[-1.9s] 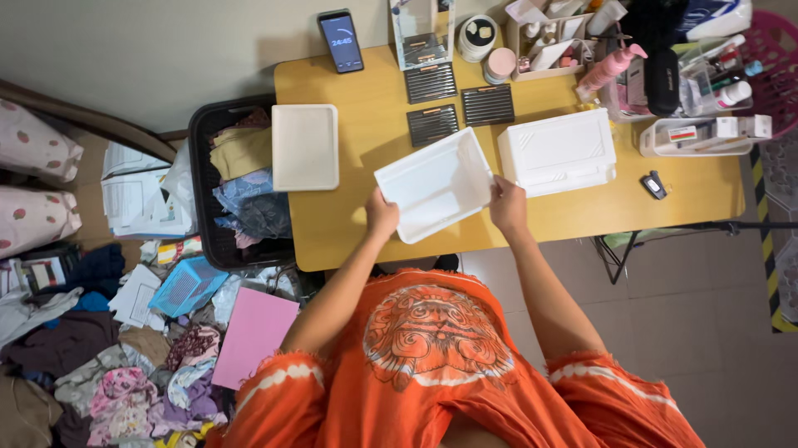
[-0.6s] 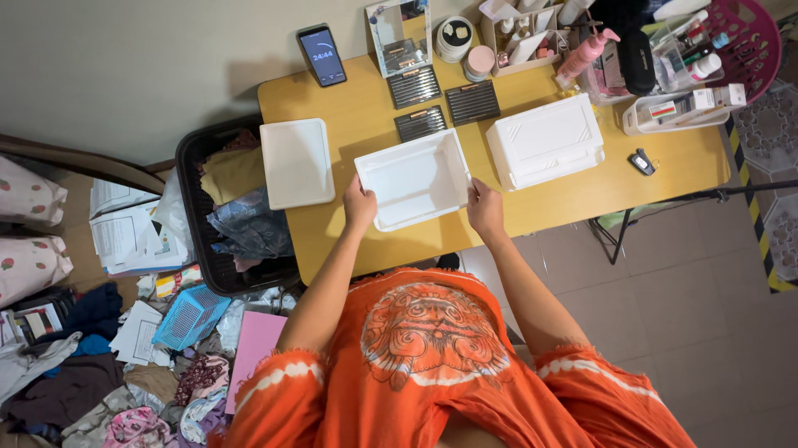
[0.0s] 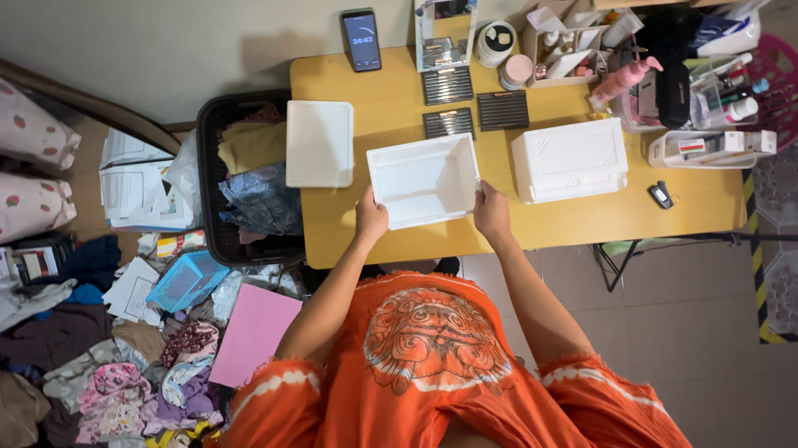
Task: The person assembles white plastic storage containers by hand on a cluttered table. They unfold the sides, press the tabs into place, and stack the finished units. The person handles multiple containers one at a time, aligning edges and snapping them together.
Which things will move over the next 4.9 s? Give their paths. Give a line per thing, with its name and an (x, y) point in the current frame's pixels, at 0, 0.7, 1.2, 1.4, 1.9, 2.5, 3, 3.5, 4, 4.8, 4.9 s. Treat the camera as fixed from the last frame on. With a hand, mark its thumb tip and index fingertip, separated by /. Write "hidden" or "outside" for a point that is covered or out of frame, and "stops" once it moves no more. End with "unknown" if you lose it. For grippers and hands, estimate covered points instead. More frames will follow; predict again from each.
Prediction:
white plastic storage container: (424, 180) (403, 186) (398, 188) (396, 188) (387, 180) (378, 182) stops
left hand: (377, 205)/(381, 186) (374, 222)/(330, 211) (352, 204)/(344, 195) (352, 210)/(351, 204) (347, 211)/(349, 206) (367, 209)/(333, 191) (458, 200)/(438, 167) (524, 206)/(508, 182) (560, 185)/(534, 167) (551, 183)/(535, 170) (549, 186)/(531, 171)
right hand: (478, 192)/(478, 190) (441, 150)/(435, 147) (415, 147)/(416, 127) (424, 180)/(442, 161) (416, 193)/(419, 174) (432, 198)/(447, 166) (498, 210)/(520, 182) (569, 230)/(601, 215) (629, 207)/(656, 196) (639, 166)/(637, 171) (639, 167)/(638, 171)

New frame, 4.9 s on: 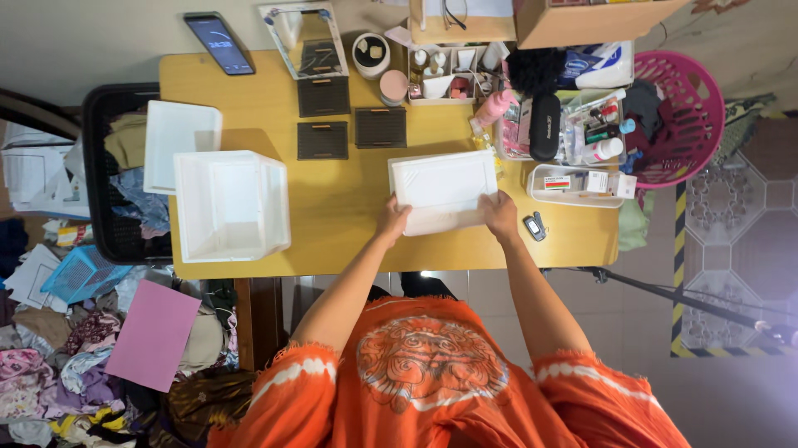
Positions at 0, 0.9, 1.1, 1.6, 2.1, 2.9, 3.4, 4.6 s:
white foldable plastic storage container: (443, 192) (360, 202) (354, 210) (359, 231) (352, 236) (349, 231) stops
left hand: (410, 208)/(399, 192) (327, 248)/(328, 231) (325, 253)/(328, 239) (333, 265)/(289, 251) (356, 264)/(305, 235) (349, 262)/(306, 233) (299, 257)/(307, 240) (306, 278)/(314, 263)
right hand: (483, 196)/(487, 199) (388, 223)/(401, 212) (365, 233)/(367, 224) (368, 246)/(372, 234) (362, 243)/(365, 233) (356, 236)/(365, 229) (354, 245)/(362, 224) (365, 272)/(384, 258)

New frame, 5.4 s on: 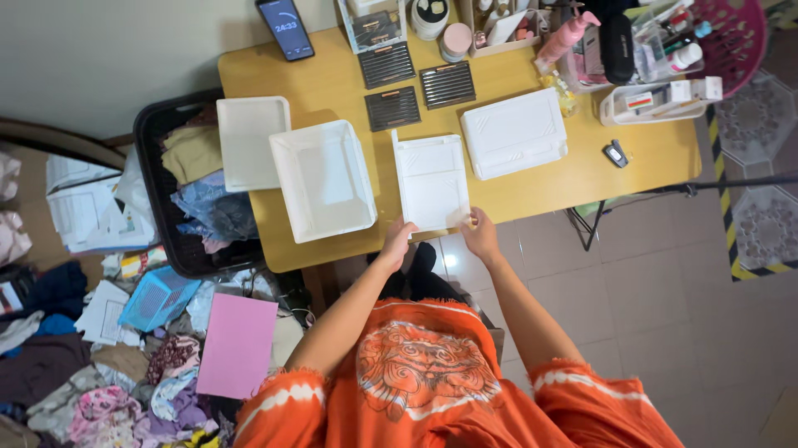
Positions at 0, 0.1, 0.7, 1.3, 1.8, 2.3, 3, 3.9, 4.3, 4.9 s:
white foldable plastic storage container: (433, 184) (431, 183) (435, 183) (429, 186) (428, 177) (424, 163) (425, 161) stops
left hand: (415, 226)/(418, 215) (413, 224)/(415, 217) (421, 221)/(423, 214) (407, 219)/(410, 214) (404, 209)/(404, 219) (401, 196)/(395, 215) (399, 195)/(397, 210) (398, 193)/(398, 213) (394, 193)/(406, 201) (399, 193)/(406, 199)
right hand: (460, 223)/(471, 207) (460, 216)/(471, 199) (453, 210)/(467, 193) (464, 224)/(470, 211) (430, 224)/(427, 218) (424, 209)/(409, 198) (427, 214)/(410, 212) (420, 220)/(404, 211) (410, 218)/(399, 207) (409, 209)/(403, 201)

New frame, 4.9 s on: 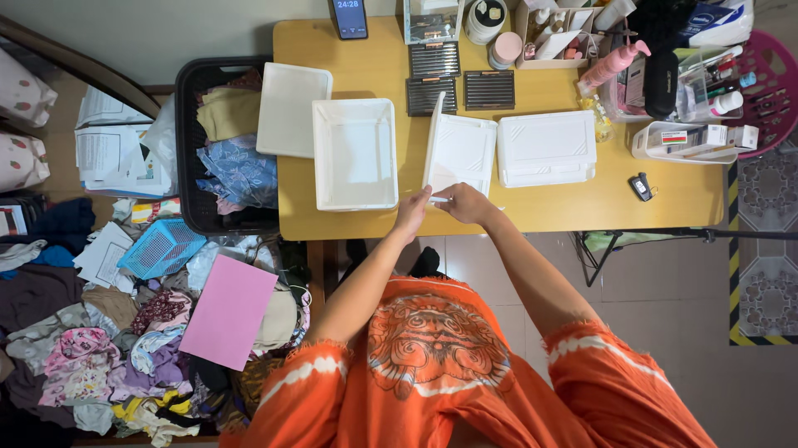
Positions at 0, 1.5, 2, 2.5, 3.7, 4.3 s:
white foldable plastic storage container: (460, 158) (460, 166) (460, 174) (455, 186) (454, 189) (450, 193)
left hand: (428, 189)/(432, 197) (434, 195)/(430, 202) (426, 207)/(427, 210) (426, 222)/(427, 207) (433, 171)/(421, 137) (423, 154)/(413, 131)
right hand: (437, 206)/(432, 197) (448, 221)/(453, 203) (490, 218)/(502, 207) (488, 227)/(491, 232) (465, 193)/(466, 191) (460, 190)/(461, 195)

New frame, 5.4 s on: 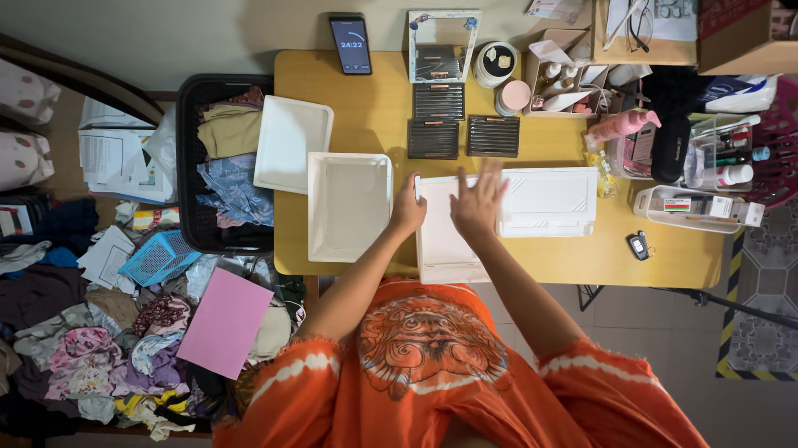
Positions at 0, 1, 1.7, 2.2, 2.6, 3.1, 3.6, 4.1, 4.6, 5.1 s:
white foldable plastic storage container: (454, 229) (445, 228) (444, 232) (444, 230) (441, 231) (438, 233) (440, 231) stops
right hand: (451, 196)/(461, 168) (427, 184)/(430, 180) (424, 185)/(433, 180) (422, 184)/(424, 176) (421, 184)/(419, 175) (420, 184)/(415, 176) (426, 181)/(428, 166) (426, 196)/(417, 184) stops

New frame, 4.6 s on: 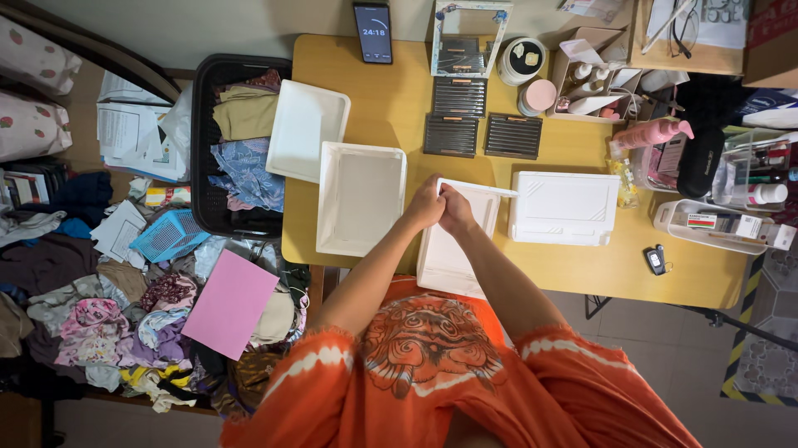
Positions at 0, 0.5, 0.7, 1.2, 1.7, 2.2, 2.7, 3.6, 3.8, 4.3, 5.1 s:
white foldable plastic storage container: (459, 238) (459, 236) (460, 236) (460, 238) (459, 231) (461, 230) (461, 232) (476, 240) (484, 244) (490, 266) (486, 283)
left hand: (440, 195)/(438, 173) (441, 196)/(439, 175) (442, 194)/(435, 173) (438, 228)/(422, 199) (427, 232)/(421, 204) (434, 225)/(428, 200) (433, 230)/(429, 202) (459, 225)/(453, 189) (467, 206)/(470, 171) (449, 221)/(454, 215) (459, 231)/(466, 209)
right hand: (439, 196)/(435, 184) (439, 198)/(432, 182) (444, 198)/(439, 188) (490, 247)/(489, 235) (449, 237)/(446, 227) (430, 227)/(434, 217) (427, 229)/(428, 234) (495, 249)/(511, 237) (512, 253)/(524, 237) (527, 255)/(525, 240) (470, 235)/(473, 227)

